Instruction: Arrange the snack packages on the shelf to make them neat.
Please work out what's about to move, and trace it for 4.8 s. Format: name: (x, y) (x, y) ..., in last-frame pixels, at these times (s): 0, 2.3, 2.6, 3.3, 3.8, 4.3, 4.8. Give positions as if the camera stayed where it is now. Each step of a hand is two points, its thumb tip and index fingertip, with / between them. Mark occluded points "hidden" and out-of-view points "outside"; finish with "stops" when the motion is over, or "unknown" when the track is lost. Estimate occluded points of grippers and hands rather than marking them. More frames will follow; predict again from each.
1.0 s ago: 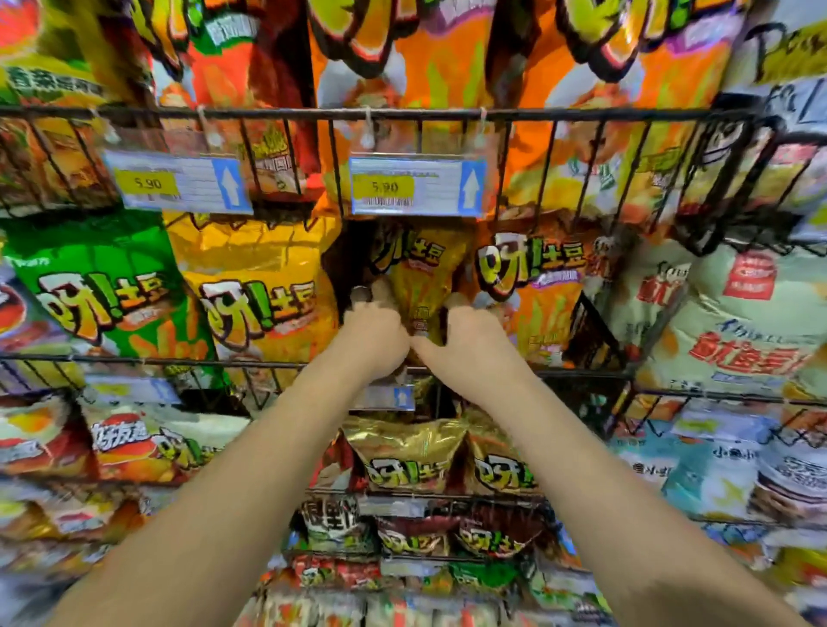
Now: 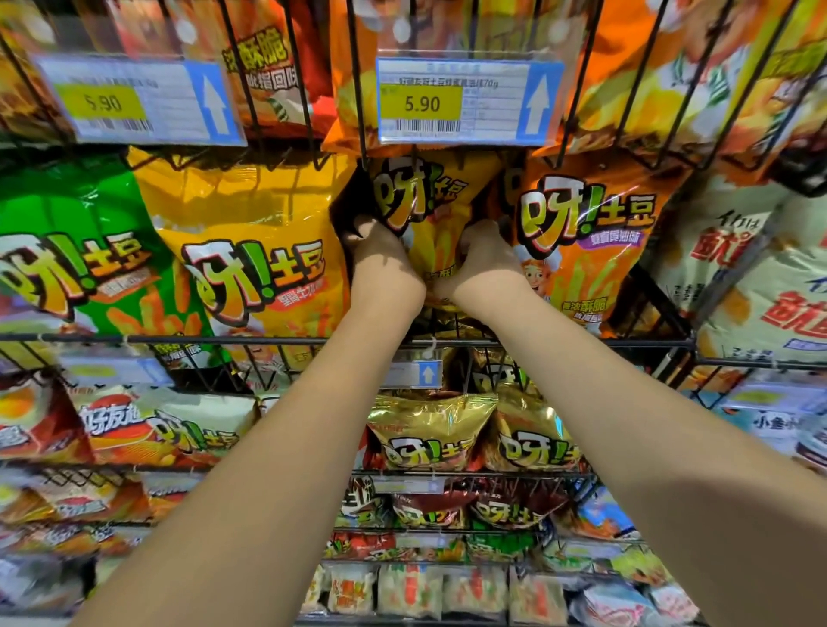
left hand: (401, 280)/(385, 286) (411, 265)/(388, 256) (416, 267)/(378, 244) (401, 273)/(402, 287) (396, 270)/(376, 265) (426, 275)/(374, 254) (412, 275)/(389, 255)
right hand: (431, 282)/(468, 244) (413, 277)/(460, 235) (419, 287)/(458, 245) (415, 297)/(447, 267) (414, 303)/(468, 242) (427, 300)/(468, 249) (431, 289)/(468, 240)

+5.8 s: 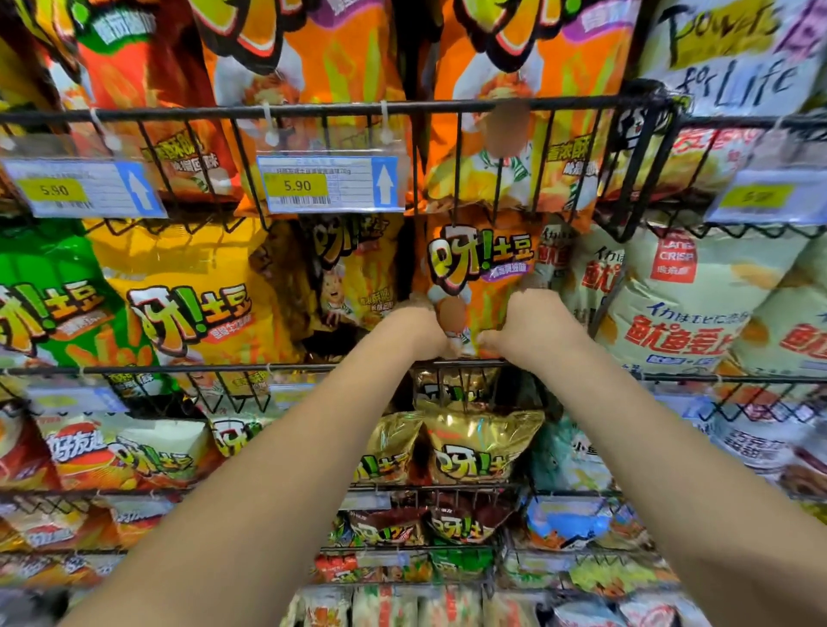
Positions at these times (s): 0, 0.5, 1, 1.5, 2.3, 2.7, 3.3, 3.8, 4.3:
orange potato stick bag: (478, 277) (470, 278) (450, 286) (450, 286) (450, 286) (450, 286) (450, 286) hidden hidden
left hand: (467, 344)/(426, 304) (456, 331)/(411, 295) (598, 311)/(556, 253) outside outside outside outside outside outside
right hand: (476, 334)/(514, 332) (482, 324)/(510, 325) (632, 325)/(652, 258) outside outside outside outside outside outside

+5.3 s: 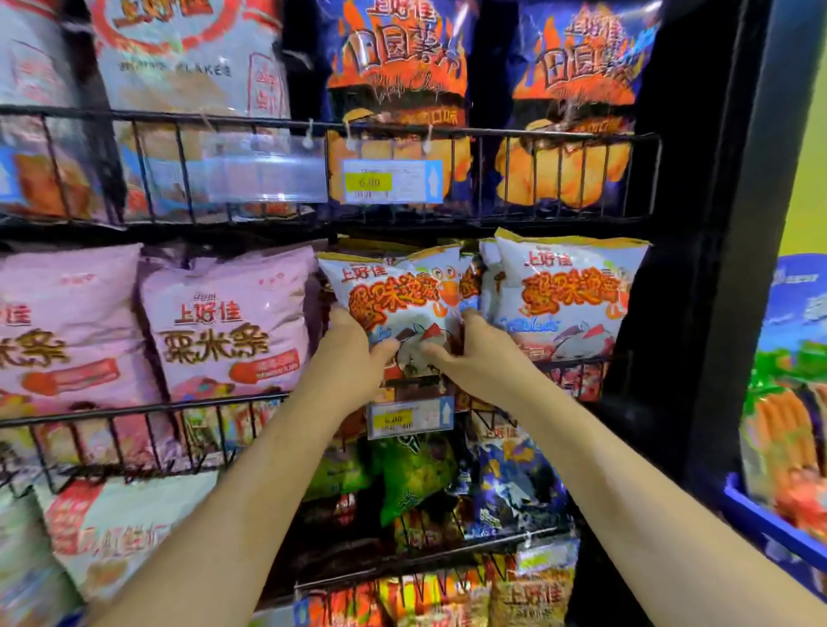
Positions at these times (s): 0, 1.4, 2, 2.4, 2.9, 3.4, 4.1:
white and red crab snack bag: (403, 317) (370, 314) stops
green onion rings bag: (413, 472) (413, 472) (412, 450) (404, 436) (406, 433) (413, 447) (436, 456)
blue and white fish cracker bag: (514, 476) (514, 476) (514, 476) (514, 476) (514, 476) (514, 476) (525, 453)
left hand: (391, 336)/(350, 317) (451, 444)/(427, 404) (424, 492)/(371, 489) (422, 467)/(377, 439) (408, 454)/(377, 433) (416, 481)/(376, 461) (525, 503)/(502, 475)
right hand: (423, 344)/(454, 343) (491, 451)/(490, 416) (438, 492)/(447, 481) (425, 463)/(445, 447) (415, 470)/(446, 446) (426, 491)/(447, 471) (545, 501)/(548, 469)

